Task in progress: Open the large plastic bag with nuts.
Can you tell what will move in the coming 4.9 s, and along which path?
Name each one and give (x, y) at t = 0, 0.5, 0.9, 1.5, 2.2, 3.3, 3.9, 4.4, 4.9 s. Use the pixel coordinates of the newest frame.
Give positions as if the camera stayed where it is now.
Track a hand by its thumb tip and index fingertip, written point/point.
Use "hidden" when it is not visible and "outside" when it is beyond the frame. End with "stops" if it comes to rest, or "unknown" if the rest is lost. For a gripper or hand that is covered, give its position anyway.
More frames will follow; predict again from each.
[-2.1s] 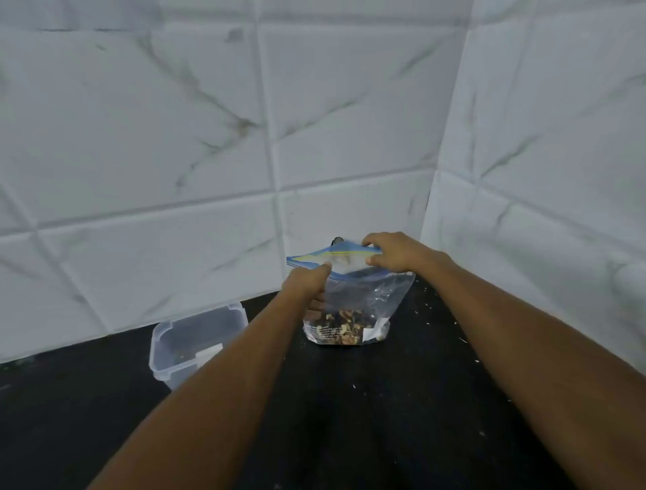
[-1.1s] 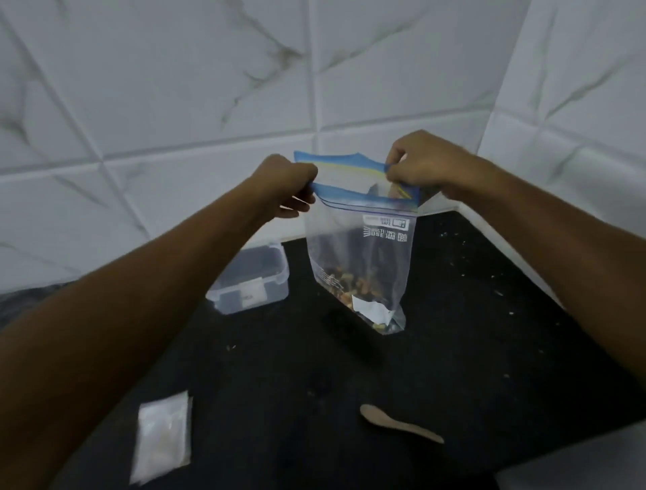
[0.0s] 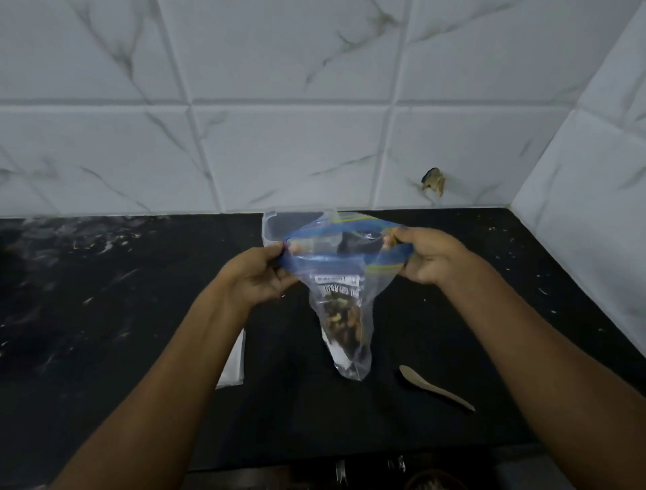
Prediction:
large blue-zip plastic bag of nuts: (342, 288) (343, 316) (344, 315) (346, 327) (350, 321) (342, 342) (346, 329) (346, 319) (345, 346)
left hand: (284, 247)/(295, 247) (314, 256)/(321, 247) (317, 238)/(309, 252) (315, 323)/(314, 330) (297, 277)/(324, 282) (302, 280)/(318, 288) (305, 327)/(302, 319) (289, 296)/(310, 292) (309, 291)/(312, 280)
right hand: (389, 234)/(383, 238) (379, 258)/(375, 243) (377, 237)/(385, 248) (383, 302)/(386, 310) (391, 275)/(386, 286) (345, 289)/(352, 291) (383, 273)/(379, 294) (387, 298)/(375, 303) (342, 296)/(346, 310)

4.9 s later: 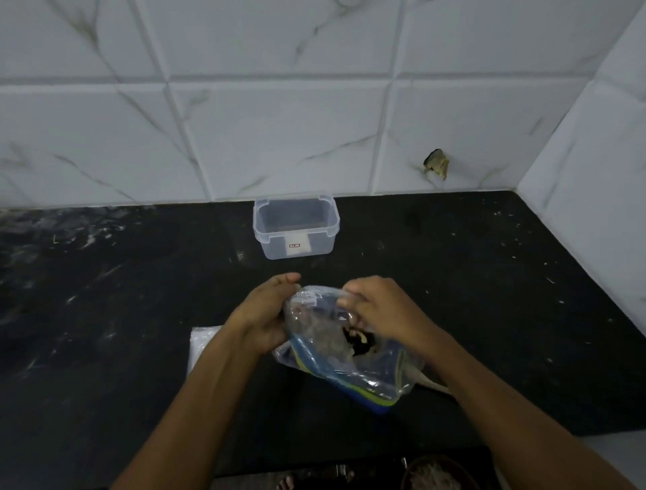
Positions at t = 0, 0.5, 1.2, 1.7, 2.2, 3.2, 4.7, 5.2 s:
large blue-zip plastic bag of nuts: (343, 349) (343, 348) (338, 333) (350, 318) (345, 336) (336, 342) (335, 329) (323, 332)
left hand: (303, 290)/(306, 277) (318, 334)/(298, 322) (284, 303)/(293, 305) (352, 401)/(341, 401) (321, 314)/(317, 330) (358, 365)/(353, 351) (290, 296)/(300, 303) (321, 340)/(296, 330)
right hand: (340, 295)/(344, 311) (354, 290)/(345, 318) (371, 286)/(368, 298) (387, 268)/(380, 276) (372, 297)/(369, 293) (337, 326)/(337, 307) (376, 308)/(368, 309) (331, 319)/(329, 310)

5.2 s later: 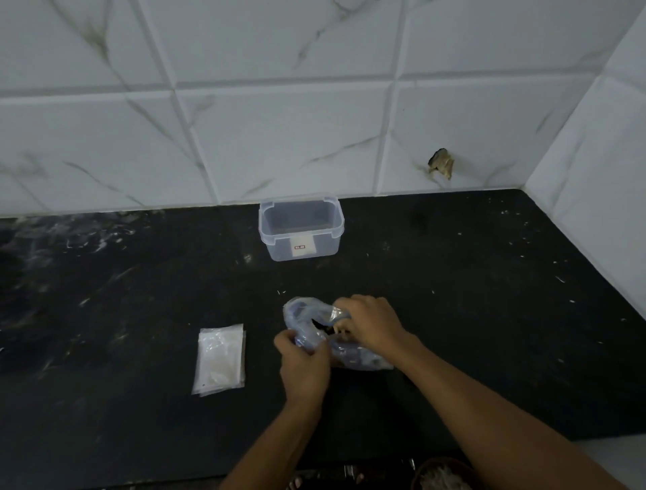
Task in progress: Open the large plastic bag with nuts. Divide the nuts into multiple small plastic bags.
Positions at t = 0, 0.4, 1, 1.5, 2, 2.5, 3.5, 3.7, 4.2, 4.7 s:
large blue-zip plastic bag of nuts: (328, 332) (359, 316) (350, 325) (345, 325) (359, 338) (359, 336) (351, 328) (363, 326) stops
small clear zip bag: hidden hidden hidden hidden hidden hidden hidden hidden (224, 358) (228, 338)
left hand: (326, 340)/(302, 331) (289, 324)/(290, 324) (311, 316)/(302, 299) (333, 274)/(329, 286) (352, 298)/(353, 285) (337, 343)/(334, 335) (293, 305)/(295, 292) (235, 349)/(230, 347) (227, 398)/(225, 395) (214, 358)/(221, 356)
right hand: (337, 320)/(334, 310) (373, 286)/(368, 298) (387, 308)/(387, 301) (356, 302)/(354, 293) (362, 323)/(356, 321) (364, 339)/(357, 311) (359, 308)/(356, 302) (313, 346)/(313, 351) (284, 380)/(282, 386) (266, 367)/(263, 371)

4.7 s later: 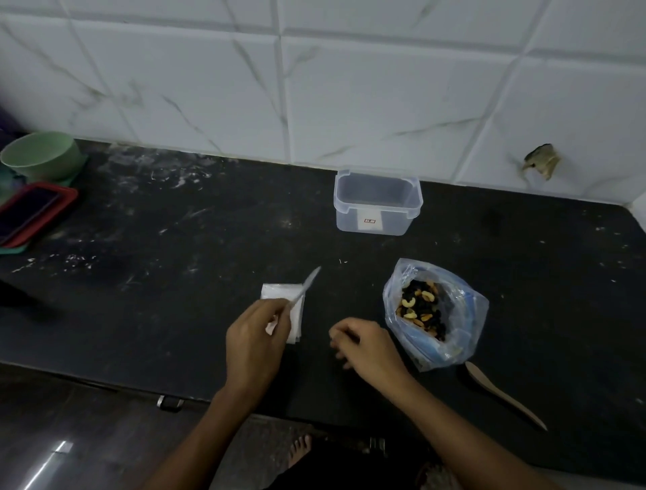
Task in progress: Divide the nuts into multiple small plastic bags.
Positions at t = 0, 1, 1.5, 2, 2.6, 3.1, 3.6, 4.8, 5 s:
small wooden spoon: (505, 396) (505, 396) (505, 396) (505, 396) (505, 396) (505, 396) (506, 394) (464, 304) (463, 304)
small clear zip bag: (300, 293) (369, 301) (367, 306) (370, 304) (380, 297) (376, 295) (383, 306) (403, 328) (408, 331)
left hand: (285, 309)/(290, 308) (364, 281)/(369, 290) (361, 287)/(369, 296) (367, 289)/(364, 293) (391, 319)/(375, 266) (396, 320)/(385, 271) (398, 332)/(391, 285) (421, 356)/(413, 296) (424, 357)/(421, 300)
right hand: (330, 329)/(326, 332) (369, 296)/(367, 302) (370, 294)/(363, 298) (387, 287)/(388, 293) (394, 287)/(396, 290) (491, 314)/(486, 316) (509, 406)/(513, 403) (471, 299)/(466, 307) (474, 299)/(466, 307)

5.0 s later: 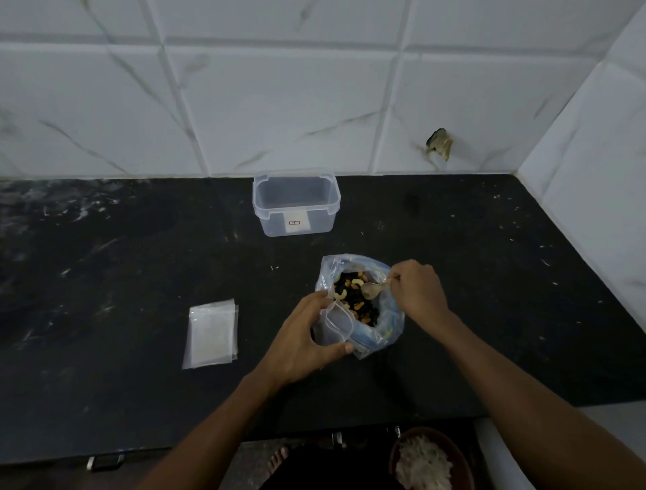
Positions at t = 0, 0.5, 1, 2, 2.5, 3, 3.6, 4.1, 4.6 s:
small wooden spoon: (384, 287) (374, 291) (374, 292) (347, 265) (377, 285) (362, 294) (378, 288) (366, 260) (377, 240)
small clear zip bag: (334, 324) (339, 320) (333, 320) (330, 279) (322, 302) (326, 298) (316, 299) (328, 282) (320, 280)
left hand: (353, 346)/(342, 292) (360, 337)/(346, 287) (353, 336)/(338, 285) (352, 291)/(328, 262) (344, 313)/(322, 289) (345, 308)/(330, 288) (338, 311)/(318, 285) (352, 292)/(326, 266) (339, 287)/(320, 267)
right hand: (396, 279)/(390, 289) (381, 284)/(377, 290) (388, 288)/(380, 287) (358, 294)/(357, 283) (385, 277)/(382, 289) (375, 290)/(366, 291) (393, 287)/(384, 284) (382, 249)/(373, 255) (394, 232)/(386, 236)

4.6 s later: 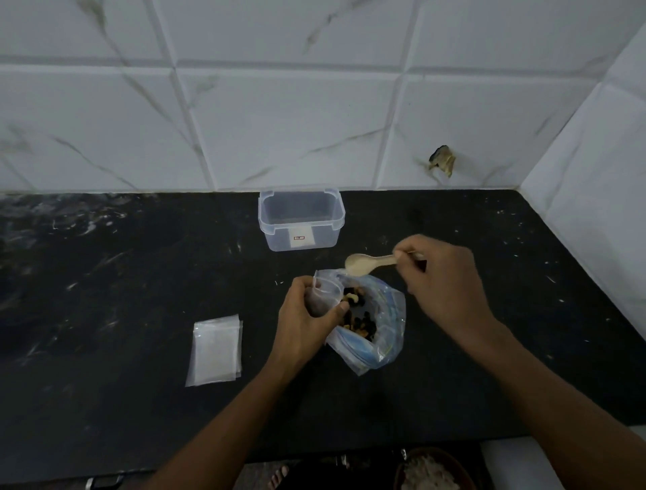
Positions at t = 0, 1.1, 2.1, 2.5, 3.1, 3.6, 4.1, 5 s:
small wooden spoon: (384, 261) (387, 299) (374, 326) stops
small clear zip bag: (325, 297) (318, 313) (302, 299) (320, 284) (296, 296) (289, 297) (273, 291) (270, 289)
left hand: (344, 305)/(325, 284) (340, 327)/(319, 298) (324, 304)/(303, 281) (348, 298)/(315, 270) (280, 271)/(288, 275) (283, 274)/(287, 277) (255, 272)/(258, 278) (253, 267)/(259, 267)
right hand: (400, 251)/(392, 255) (404, 296)/(394, 297) (383, 326)/(383, 330) (327, 289)/(325, 277) (302, 275)/(300, 278) (295, 276)/(292, 276) (285, 271)/(285, 273) (283, 268)/(285, 267)

